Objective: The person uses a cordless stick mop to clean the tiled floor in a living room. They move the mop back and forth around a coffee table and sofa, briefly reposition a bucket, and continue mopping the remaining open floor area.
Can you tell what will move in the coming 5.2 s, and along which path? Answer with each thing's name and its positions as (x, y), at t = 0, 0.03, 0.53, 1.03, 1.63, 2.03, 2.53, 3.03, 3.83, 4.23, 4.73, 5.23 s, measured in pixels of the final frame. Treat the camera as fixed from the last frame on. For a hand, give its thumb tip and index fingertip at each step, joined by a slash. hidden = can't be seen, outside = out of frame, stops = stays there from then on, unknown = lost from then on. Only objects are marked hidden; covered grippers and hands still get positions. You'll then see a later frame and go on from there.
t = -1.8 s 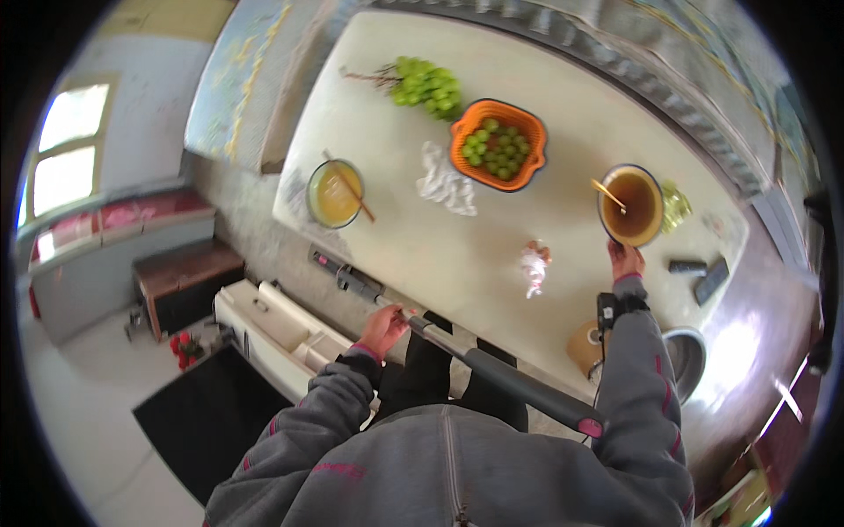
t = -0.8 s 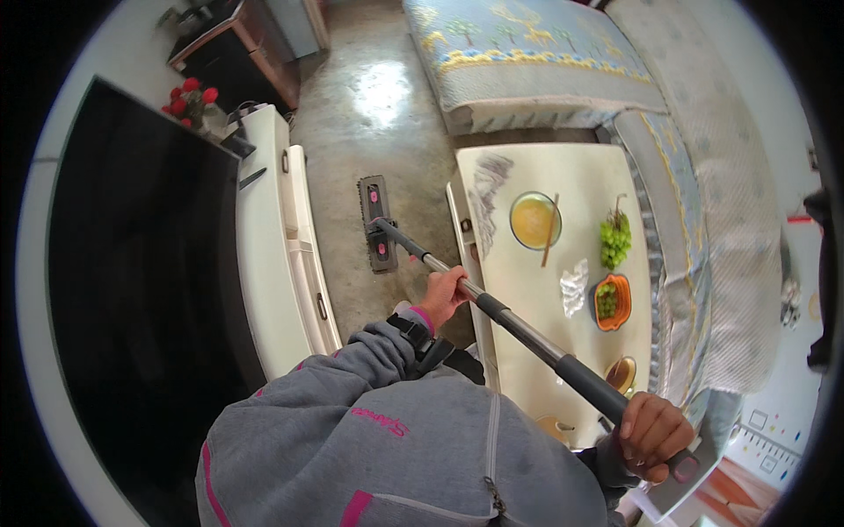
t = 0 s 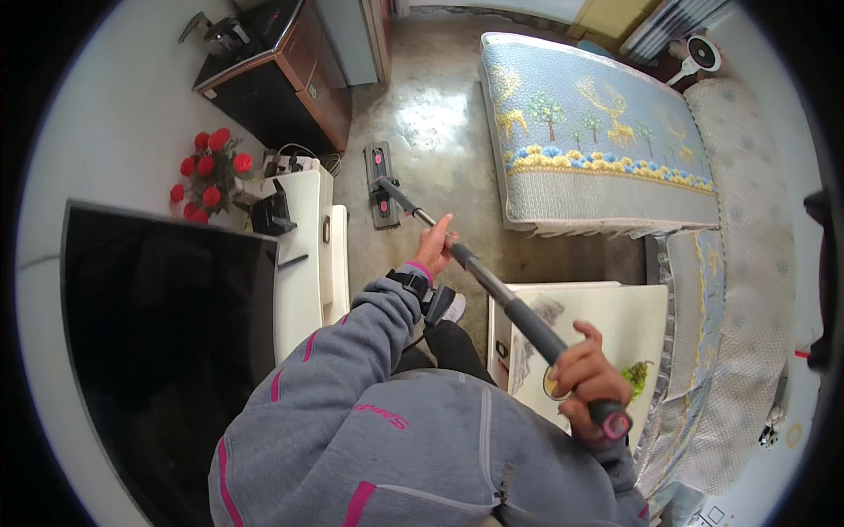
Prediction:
flat mop with grey and silver handle: (455, 250) (454, 234) (422, 97) (476, 108) (503, 151) (475, 66) outside outside outside (529, 11) outside outside
left hand: (451, 229)/(447, 235) (452, 215)/(448, 222) (424, 115)/(423, 121) (484, 145)/(481, 155) (501, 186)/(496, 188) (472, 94)/(471, 95) (461, 17)/(460, 19) outside (558, 6)/(556, 8) (530, 14)/(528, 14) (511, 3)/(511, 3) (590, 9)/(586, 9)
right hand: (553, 424)/(577, 419) (557, 388)/(581, 384) (475, 104)/(493, 100) (592, 112)/(606, 135) (655, 239)/(655, 262) (536, 59)/(546, 64) outside outside outside outside outside outside

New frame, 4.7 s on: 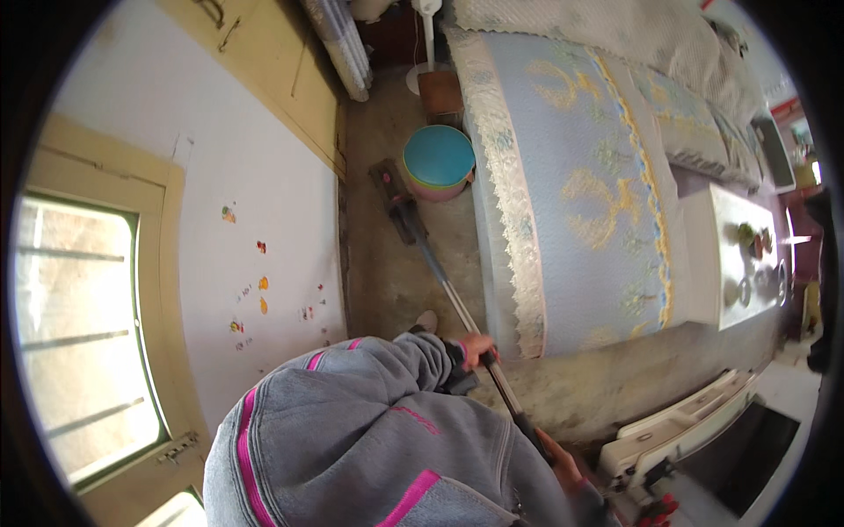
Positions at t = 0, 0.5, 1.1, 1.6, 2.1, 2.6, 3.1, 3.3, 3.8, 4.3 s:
flat mop with grey and silver handle: (468, 323) (393, 169) (380, 194) (412, 324) (400, 220) (392, 186) (416, 342) (435, 370) (438, 350) (452, 346)
left hand: (492, 345)/(493, 346) (404, 163)/(406, 172) (394, 196)/(385, 193) (439, 354)/(432, 360) (416, 234)/(413, 239) (405, 187)/(397, 187) (427, 340)/(417, 346) (449, 367)/(446, 373) (445, 338)/(445, 339) (455, 332)/(454, 334)
right hand: (531, 461)/(541, 425) (399, 229)/(416, 207) (403, 281)/(408, 237) (482, 514)/(491, 469) (432, 361)/(446, 327) (398, 256)/(413, 224) (484, 492)/(491, 449) outside/(528, 499) (498, 522)/(508, 483) (509, 523)/(523, 480)

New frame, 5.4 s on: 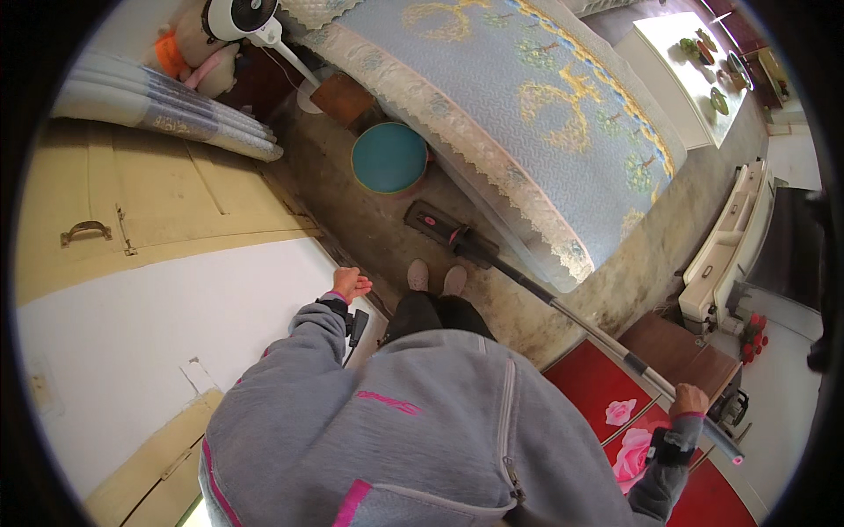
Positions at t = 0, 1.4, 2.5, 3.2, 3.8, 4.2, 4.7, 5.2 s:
flat mop with grey and silver handle: (567, 311) (575, 287) (477, 257) (470, 246) (444, 203) (461, 209) (482, 241) (472, 219)
small brown wooden stool: (343, 99) (343, 99) (343, 99) (343, 99) (343, 99) (343, 99) (338, 105) (292, 109)
left hand: (358, 269)/(361, 271) (313, 276)/(315, 274) (297, 231)/(301, 228) (286, 194)/(288, 193) (315, 146)/(315, 150) (327, 123)/(325, 129) (332, 109)/(331, 126) (276, 114)/(282, 128)
right hand: (678, 399)/(679, 396) (674, 329)/(674, 330) (554, 386)/(563, 381) (542, 378)/(552, 379) (487, 279)/(494, 278) (502, 258)/(504, 251) (548, 264)/(546, 262) (514, 237)/(514, 235)

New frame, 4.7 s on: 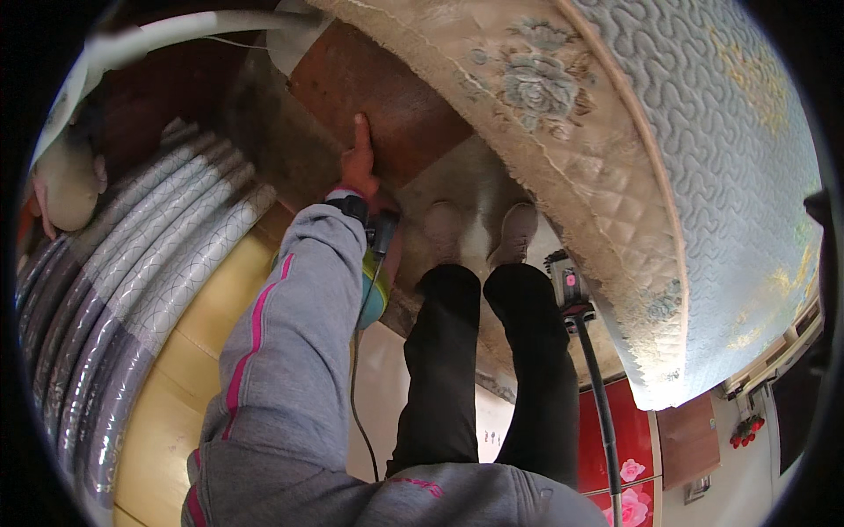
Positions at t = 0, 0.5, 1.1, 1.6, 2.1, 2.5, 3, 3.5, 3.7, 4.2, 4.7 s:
flat mop with grey and silver handle: (596, 382) (600, 388) (597, 399) (588, 443) (593, 473) (581, 440) (596, 476) (615, 483) (619, 492) (588, 494) (577, 473)
small brown wooden stool: (376, 105) (258, 148) (239, 177) stops
left hand: (361, 119)/(363, 139) (226, 178)/(254, 175) (285, 217)/(277, 205) (440, 360)/(439, 346) (606, 446)/(594, 436) (590, 429)/(588, 430) (601, 400)/(593, 392) (619, 449)/(613, 449) (625, 470)/(623, 469) (590, 429)/(591, 426) (568, 386)/(570, 378)
right hand: outside (612, 518)/(611, 521) outside outside outside outside outside outside outside outside outside

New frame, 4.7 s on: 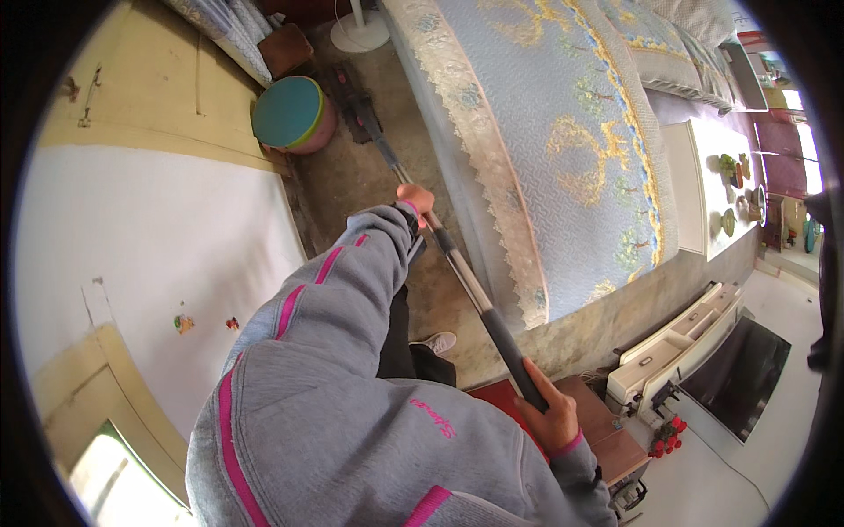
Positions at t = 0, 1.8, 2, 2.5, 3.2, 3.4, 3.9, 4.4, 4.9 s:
flat mop with grey and silver handle: (430, 219) (496, 362) (512, 419) (519, 401) (518, 358) (537, 387) (583, 413) (559, 350) (570, 375)
left hand: (419, 219)/(421, 210) (471, 312)/(462, 315) (501, 393)/(485, 394) (509, 377)/(504, 375) (495, 309)/(482, 312) (511, 340)/(502, 345) (545, 369)/(545, 372) (520, 294)/(517, 298) (520, 326)/(519, 330)
right hand: (521, 404)/(530, 363) (549, 497)/(560, 469) outside/(561, 524) outside/(569, 513) (621, 486)/(620, 458) (656, 476)/(646, 457) (716, 453)/(708, 446) (727, 425)/(718, 409) (742, 381)/(721, 387)

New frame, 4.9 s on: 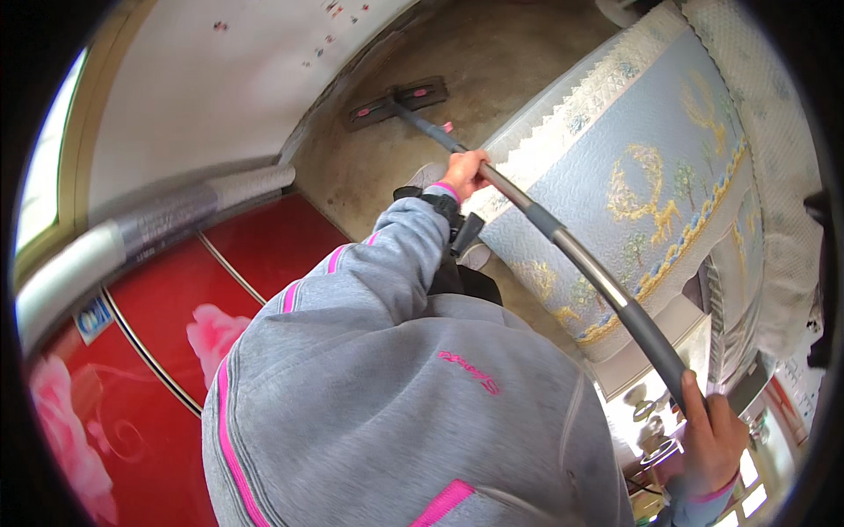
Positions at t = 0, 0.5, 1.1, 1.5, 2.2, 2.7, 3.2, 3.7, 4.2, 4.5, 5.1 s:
flat mop with grey and silver handle: (505, 187) (428, 251) (520, 299) (457, 268) (523, 368) (567, 414) (532, 362) (564, 421) (593, 457) (573, 437) (545, 440)
left hand: (486, 157)/(482, 160) (405, 206)/(404, 207) (514, 263)/(514, 272) (440, 228)/(436, 233) (493, 321)/(491, 327) (550, 381)/(547, 383) (490, 303)/(490, 306) (544, 380)/(536, 384) (588, 437)/(584, 438) (563, 404)/(562, 405) (530, 400)/(527, 400)
right hand: (696, 420)/(692, 374) (604, 397)/(579, 372) (715, 472)/(724, 444) (631, 427)/(635, 393) (611, 478)/(614, 465) (638, 507)/(639, 503) (601, 446)/(602, 443) (608, 491)/(610, 487) outside/(627, 524) (617, 502)/(619, 496) (593, 493)/(593, 486)

